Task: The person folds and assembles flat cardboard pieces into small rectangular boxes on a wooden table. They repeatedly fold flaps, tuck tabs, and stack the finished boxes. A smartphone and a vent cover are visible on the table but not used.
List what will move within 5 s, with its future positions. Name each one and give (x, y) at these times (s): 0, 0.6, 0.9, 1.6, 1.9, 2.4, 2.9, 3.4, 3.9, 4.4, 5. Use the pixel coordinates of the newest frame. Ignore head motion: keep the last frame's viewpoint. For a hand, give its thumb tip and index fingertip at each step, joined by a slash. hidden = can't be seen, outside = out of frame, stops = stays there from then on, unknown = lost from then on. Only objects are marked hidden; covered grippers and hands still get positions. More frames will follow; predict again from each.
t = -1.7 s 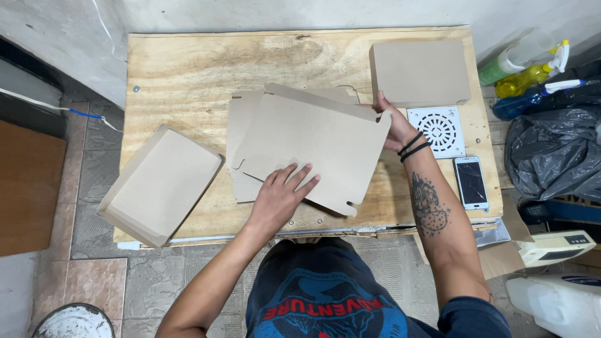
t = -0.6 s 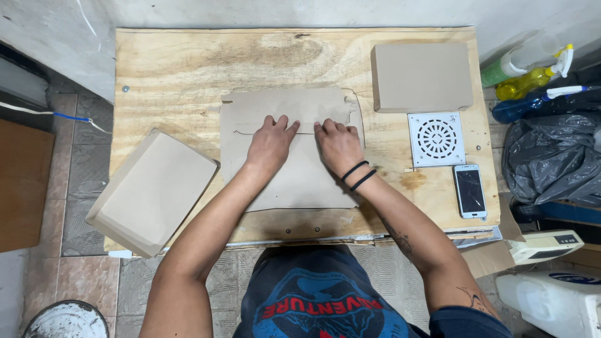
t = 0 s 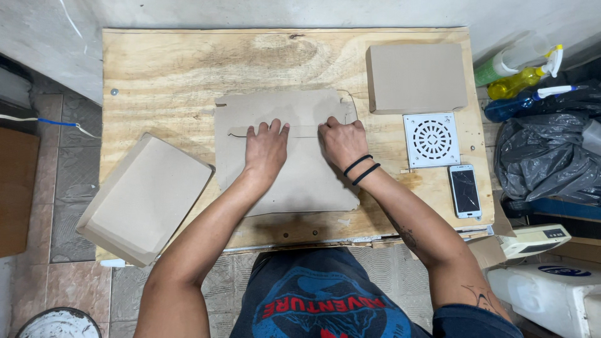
flat brown cardboard box blank: (295, 169) (290, 168) (292, 158) (304, 172) (308, 170) (296, 177) (298, 182) (287, 180) (289, 187) stops
left hand: (279, 139)/(286, 129) (241, 138)/(235, 135) (252, 151)/(223, 125) (268, 139)/(248, 117) (270, 143)/(255, 117) (270, 145)/(248, 124) (264, 153)/(249, 126) (272, 125)/(275, 116) (274, 131)/(272, 133) (280, 149)/(282, 130) (280, 139)/(283, 134)
right hand: (329, 132)/(324, 131) (329, 138)/(334, 134) (330, 118)/(335, 122) (359, 166)/(356, 164) (358, 167)/(360, 162) (295, 130)/(282, 116) (287, 128)/(286, 115) (307, 127)/(304, 117) (313, 131)/(308, 131) (308, 139)/(302, 130) (313, 140)/(301, 132)

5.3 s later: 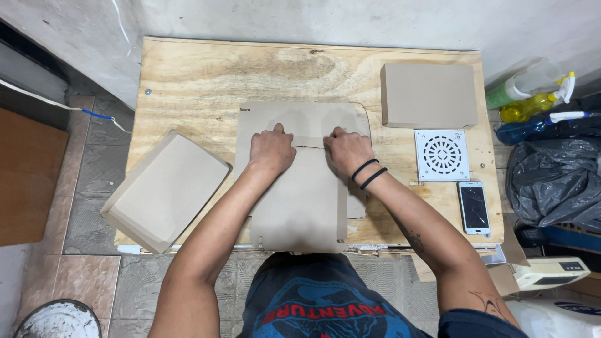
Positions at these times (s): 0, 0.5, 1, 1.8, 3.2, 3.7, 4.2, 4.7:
left hand: (287, 145)/(288, 143) (281, 154)/(288, 138) (301, 154)/(308, 142) (282, 146)/(282, 143) (322, 154)/(322, 143) (272, 151)/(275, 139) stops
right hand: (330, 148)/(326, 144) (331, 150)/(332, 145) (316, 154)/(314, 140) (329, 156)/(330, 143) (330, 159)/(327, 143) (329, 159)/(326, 144) (284, 152)/(282, 138) (333, 160)/(330, 144)

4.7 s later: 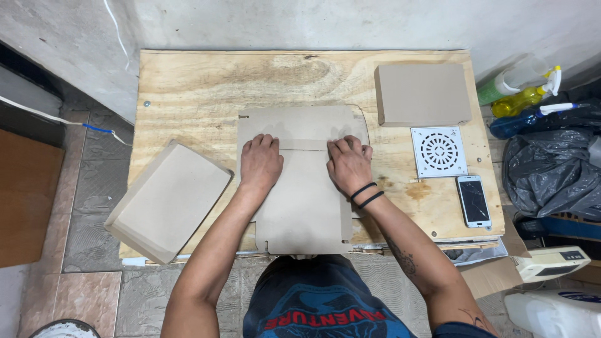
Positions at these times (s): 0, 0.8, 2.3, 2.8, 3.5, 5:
flat brown cardboard box blank: (300, 196) (303, 196) (302, 195) (301, 195) (300, 185) (301, 177)
left hand: (276, 154)/(275, 142) (282, 148)/(284, 140) (289, 156)/(299, 152) (300, 147)/(299, 141) (292, 137)/(293, 125) (282, 163)/(264, 135)
right hand: (333, 160)/(329, 145) (329, 154)/(329, 143) (318, 152)/(313, 148) (317, 144)/(318, 147) (319, 135)/(314, 126) (353, 153)/(353, 146)

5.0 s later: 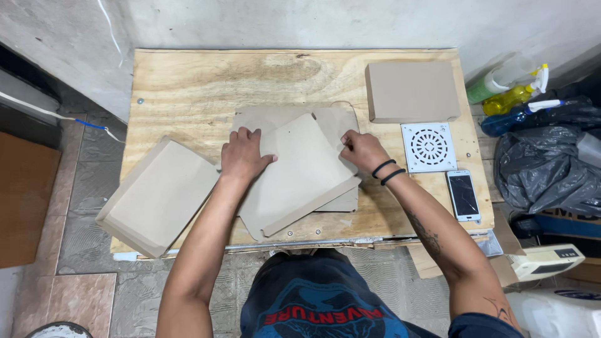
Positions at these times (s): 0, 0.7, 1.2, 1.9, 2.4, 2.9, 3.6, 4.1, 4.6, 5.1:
flat brown cardboard box blank: (293, 174) (293, 175) (294, 180) (293, 185) (294, 189) stops
left hand: (274, 159)/(257, 132) (280, 150)/(277, 134) (286, 148)/(286, 140) (280, 158)/(285, 154) (294, 169)/(292, 150) (283, 162)/(283, 152) (270, 163)/(266, 157) (281, 161)/(285, 152) (257, 159)/(257, 154) (287, 162)/(291, 154)
right hand: (344, 150)/(344, 143) (317, 144)/(306, 129) (313, 148)/(309, 140) (313, 156)/(308, 151) (306, 164)/(300, 149) (322, 158)/(316, 153) (317, 164)/(316, 151) (312, 164)/(305, 152) (333, 164)/(332, 153) (299, 168)/(298, 153)

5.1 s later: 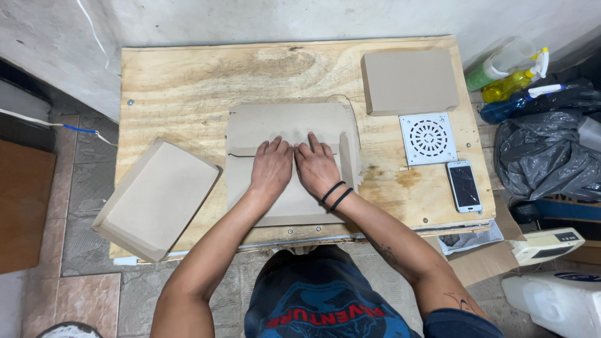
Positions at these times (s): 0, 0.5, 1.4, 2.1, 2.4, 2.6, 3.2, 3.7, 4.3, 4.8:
flat brown cardboard box blank: (295, 186) (293, 183) (295, 172) (296, 177) (297, 181) (297, 183) (296, 181) (297, 182) (297, 179) (298, 173)
left hand: (286, 156)/(289, 147) (247, 156)/(251, 147) (273, 143)/(286, 126) (279, 149)/(288, 140) (290, 161)/(290, 143) (292, 160)/(293, 143) (256, 158)/(253, 147) (291, 154)/(290, 142) (260, 148)/(253, 148) (259, 145)/(263, 133)
right hand: (299, 162)/(296, 146) (337, 163)/(333, 146) (319, 141)/(311, 130) (310, 141)/(309, 142) (309, 154)/(305, 148) (301, 150)/(298, 145) (330, 148)/(329, 141) (303, 154)/(299, 143) (327, 135)/(333, 136) (320, 138)/(316, 131)

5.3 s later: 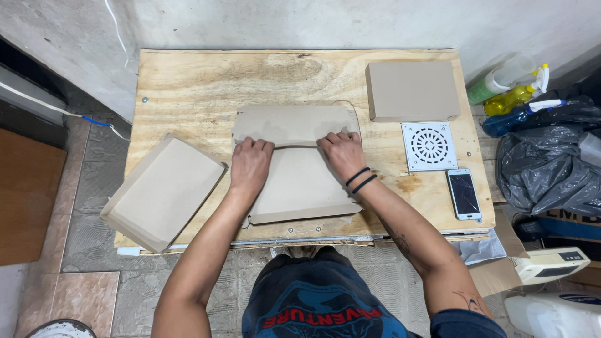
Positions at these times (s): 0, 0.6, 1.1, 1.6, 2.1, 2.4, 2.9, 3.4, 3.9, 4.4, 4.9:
flat brown cardboard box blank: (300, 182) (292, 185) (299, 177) (307, 180) (308, 183) (308, 185) (309, 188) (310, 188) (312, 192) stops
left hand: (266, 153)/(269, 148) (266, 175)/(248, 148) (281, 148)/(264, 128) (300, 146)/(296, 123) (283, 135)/(286, 125) (280, 135)/(281, 126) (290, 140)/(294, 131) (279, 141)/(287, 131) (288, 142)/(294, 144) (296, 159)/(303, 144) (297, 150)/(300, 141)
right hand: (322, 146)/(322, 145) (311, 151)/(317, 150) (340, 187)/(344, 182) (328, 141)/(326, 128) (324, 140)/(325, 128) (326, 139)/(325, 128) (325, 140)/(326, 135) (327, 139)/(325, 134) (327, 141)/(321, 142) (321, 151)/(314, 144) (321, 154)/(316, 145)

